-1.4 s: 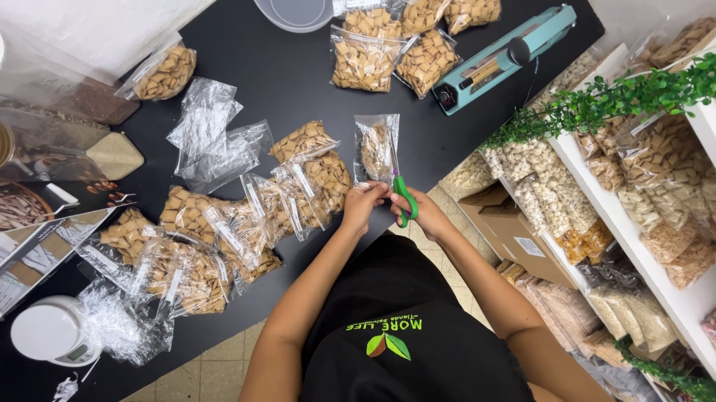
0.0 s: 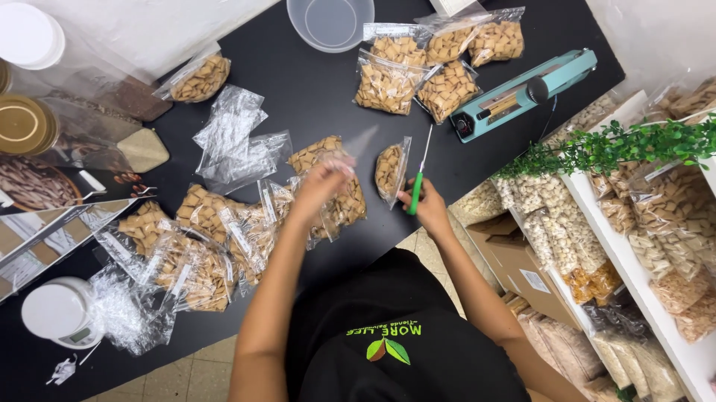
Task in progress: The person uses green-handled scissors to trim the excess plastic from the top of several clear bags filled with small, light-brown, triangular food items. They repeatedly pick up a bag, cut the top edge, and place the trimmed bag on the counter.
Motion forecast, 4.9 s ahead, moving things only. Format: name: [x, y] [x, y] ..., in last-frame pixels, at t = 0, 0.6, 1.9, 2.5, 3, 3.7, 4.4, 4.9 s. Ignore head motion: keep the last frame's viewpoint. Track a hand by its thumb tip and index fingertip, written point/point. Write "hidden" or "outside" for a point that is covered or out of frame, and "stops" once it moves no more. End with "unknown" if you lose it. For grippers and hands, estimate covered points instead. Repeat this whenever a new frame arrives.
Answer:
green-handled scissors: [420, 179] [401, 158] [376, 64] [435, 146] [441, 207] [462, 209] [434, 225] [434, 235]
small clear bag of brown snacks: [390, 171] [388, 173] [446, 40] stops
clear bag of brown snacks: [386, 85] [386, 85] [381, 90] [407, 163] [421, 160] [434, 146] [438, 144] [435, 151]
clear plastic strip: [356, 146] [226, 148] hidden hidden hidden hidden hidden hidden
left hand: [349, 171]/[353, 167] [240, 157]/[212, 156] [236, 233]/[238, 224] [347, 202]/[353, 195] [401, 174]/[410, 166] [422, 182]/[415, 171] [433, 188]/[439, 174] [424, 194]/[430, 179]
right hand: [396, 194]/[408, 183] [387, 172]/[400, 153] [387, 74]/[381, 54] [440, 158]/[442, 134] [425, 211]/[433, 202] [447, 214]/[457, 203] [432, 233]/[420, 228] [429, 240]/[419, 236]

